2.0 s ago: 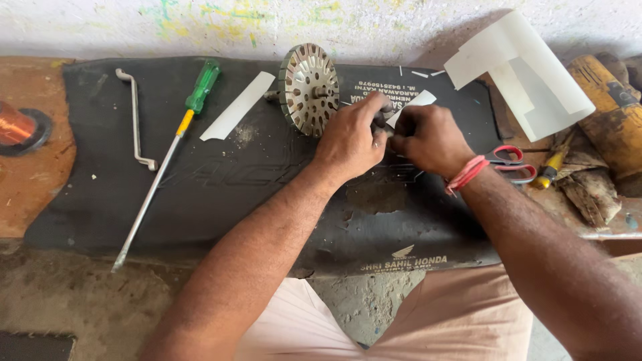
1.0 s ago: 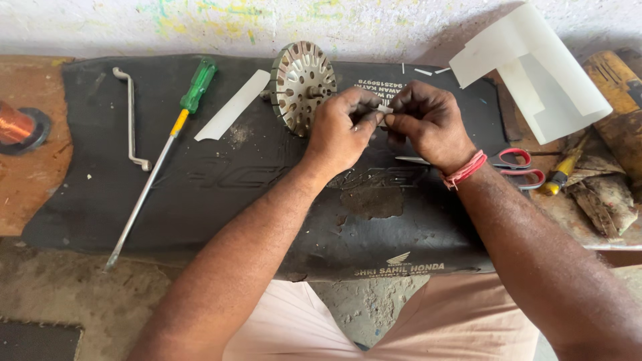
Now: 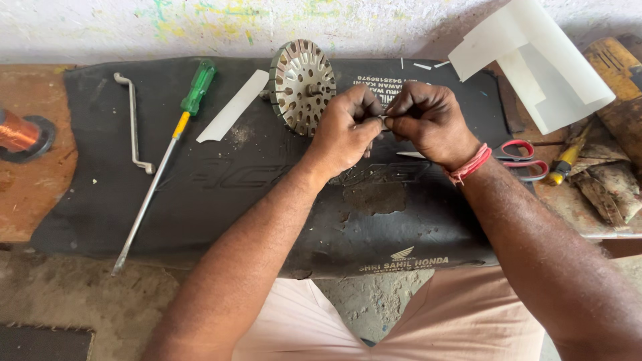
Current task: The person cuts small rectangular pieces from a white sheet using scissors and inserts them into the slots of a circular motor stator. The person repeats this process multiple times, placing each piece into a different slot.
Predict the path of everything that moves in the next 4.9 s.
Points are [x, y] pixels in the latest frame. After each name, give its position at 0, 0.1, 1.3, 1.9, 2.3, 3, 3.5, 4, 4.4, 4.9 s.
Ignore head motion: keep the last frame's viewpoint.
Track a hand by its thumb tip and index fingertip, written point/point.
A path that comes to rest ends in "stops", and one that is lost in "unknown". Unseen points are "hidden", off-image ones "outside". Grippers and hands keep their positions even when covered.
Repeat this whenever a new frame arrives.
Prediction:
circular slotted motor stator: [303, 87] [303, 87] [303, 87] [303, 87] [303, 87] [303, 87] [311, 85] [317, 80] [323, 88] [326, 85]
small white rectangular piece: [383, 117] [380, 116] [380, 116] [383, 117] [375, 114] [378, 109] [380, 110] [332, 64] [327, 80] [328, 86]
left hand: [377, 126]/[372, 121] [379, 118]/[371, 117] [379, 113]/[371, 116] [374, 116]/[369, 117] [369, 110]/[362, 110] [373, 107]/[373, 105] [294, 37]/[318, 26] [313, 20]/[335, 27] [326, 28]/[344, 26] [328, 29]/[346, 26]
right hand: [388, 121]/[397, 119] [384, 121]/[392, 117] [387, 121]/[391, 112] [385, 125]/[392, 115] [373, 125]/[377, 107] [381, 120]/[387, 106] [383, 122]/[390, 109] [330, 75]/[338, 59] [333, 90]/[340, 79] [332, 90]/[337, 86]

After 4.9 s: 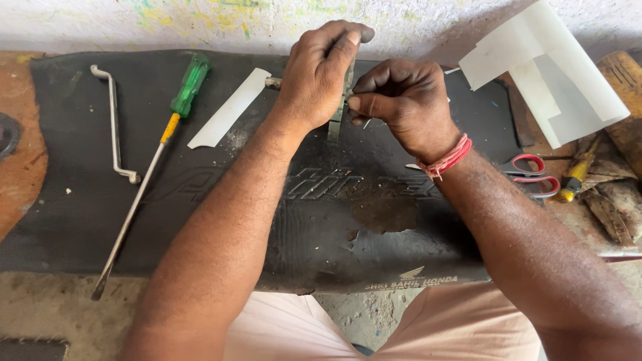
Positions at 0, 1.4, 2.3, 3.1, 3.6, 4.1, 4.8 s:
circular slotted motor stator: [342, 92] [345, 90] [344, 91] [347, 91] [350, 86] [352, 80] [354, 81]
left hand: [353, 35]/[369, 31] [356, 38]/[373, 36] [356, 36]/[368, 34] [365, 30]/[379, 19] [349, 18]/[345, 4] [350, 79]/[347, 67] [352, 77]/[347, 68]
right hand: [353, 101]/[360, 97] [350, 112]/[358, 95] [357, 108]/[365, 95] [351, 107]/[363, 98] [342, 136]/[360, 49] [364, 89]/[375, 32] [359, 88]/[374, 26]

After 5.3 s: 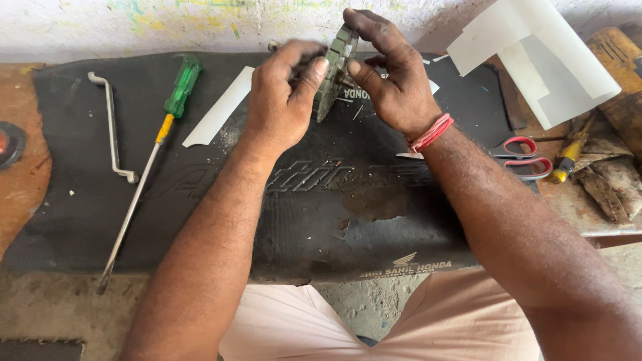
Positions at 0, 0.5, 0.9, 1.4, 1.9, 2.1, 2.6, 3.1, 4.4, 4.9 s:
circular slotted motor stator: [336, 72] [333, 64] [331, 66] [337, 62] [345, 50] [333, 66] [320, 83] [317, 87] [292, 88] [292, 88]
red and grey scissors: [495, 157] [495, 157] [495, 157] [495, 157] [495, 157] [495, 157] [495, 157] [495, 157] [495, 157] [500, 171]
short white strip: [433, 87] [433, 87] [433, 87] [433, 87] [433, 87] [433, 87] [433, 87] [412, 111] [425, 124] [440, 92]
left hand: [326, 62]/[325, 56] [338, 74]/[316, 63] [340, 78]/[312, 65] [339, 69]/[313, 62] [334, 78]/[318, 82] [329, 66]/[310, 77] [308, 50]/[289, 68] [300, 46]/[285, 62] [377, 135]/[392, 100] [394, 83]/[399, 63]
right hand: [344, 69]/[347, 14] [334, 89]/[340, 14] [335, 91]/[332, 20] [342, 90]/[344, 12] [344, 95]/[348, 65] [344, 83]/[348, 81] [402, 95]/[422, 65] [403, 115]/[421, 77] [496, 146]/[486, 139] [523, 163]/[515, 140]

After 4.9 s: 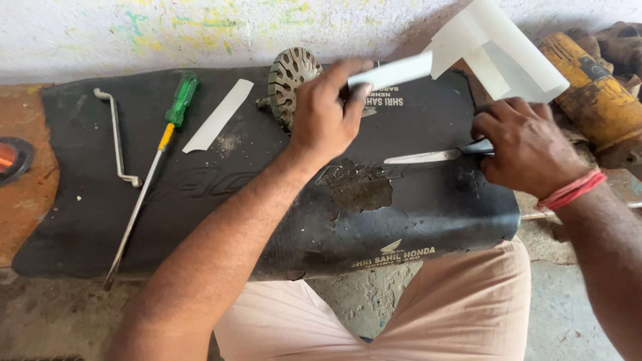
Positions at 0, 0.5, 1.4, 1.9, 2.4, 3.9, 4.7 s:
red and grey scissors: [463, 151] [450, 100] [378, 106] [379, 109] [379, 110] [387, 118] [456, 93]
short white strip: [391, 73] [385, 32] [381, 23] [382, 29] [383, 33] [392, 41] [375, 82]
left hand: [370, 84]/[373, 65] [362, 45]/[363, 30] [356, 39]/[351, 26] [357, 45]/[354, 30] [359, 49]/[357, 36] [357, 53]/[353, 56] [371, 84]/[368, 72]
right hand: [492, 151]/[484, 131] [476, 122]/[474, 119] [391, 161]/[386, 124] [386, 164]/[386, 129] [383, 165]/[387, 130] [386, 173]/[389, 137] [440, 132]/[475, 105]

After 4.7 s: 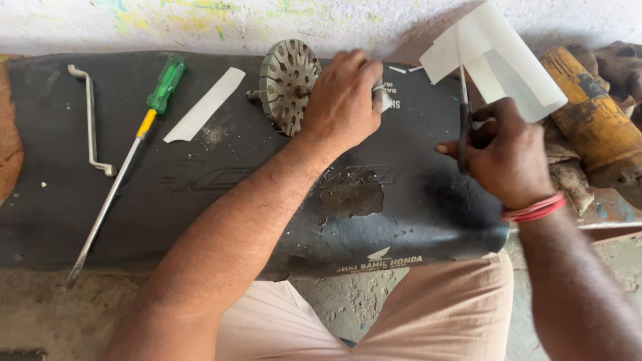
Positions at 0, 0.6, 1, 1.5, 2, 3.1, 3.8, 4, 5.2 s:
red and grey scissors: [464, 110] [448, 151] stops
short white strip: [381, 90] [393, 103] [395, 123] [390, 121] [393, 117] [352, 104] stops
small white rectangular piece: [386, 101] [394, 112] [394, 131] [388, 130] [391, 127] [391, 147] stops
left hand: [377, 92]/[375, 79] [398, 115]/[390, 104] [397, 126]/[389, 118] [395, 130]/[384, 121] [394, 125]/[383, 120] [385, 138]/[393, 135] [379, 139]/[383, 122] [378, 142]/[378, 128] [373, 146]/[377, 147]
right hand: [442, 147]/[479, 123] [378, 335]/[368, 331] [319, 310]/[318, 305] [309, 309]/[310, 303] [309, 313]/[311, 305] [499, 227]/[426, 249] [392, 149]/[393, 135] [392, 151]/[395, 137] [397, 151]/[397, 142]

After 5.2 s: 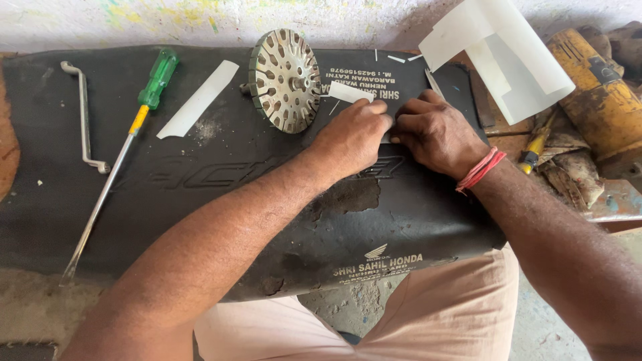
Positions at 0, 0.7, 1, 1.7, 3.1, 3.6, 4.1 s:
red and grey scissors: [434, 85] [434, 85] [431, 99] [494, 171] [496, 134] [488, 134] [489, 138]
left hand: [373, 136]/[377, 137] [381, 146]/[374, 138] [379, 142]/[372, 138] [388, 129]/[374, 109] [388, 165]/[381, 142] stops
right hand: [398, 141]/[398, 131] [417, 137]/[407, 126] [433, 108]/[432, 87] [412, 132]/[426, 130] [405, 131]/[411, 124] [408, 130]/[416, 127] [408, 124]/[414, 120]

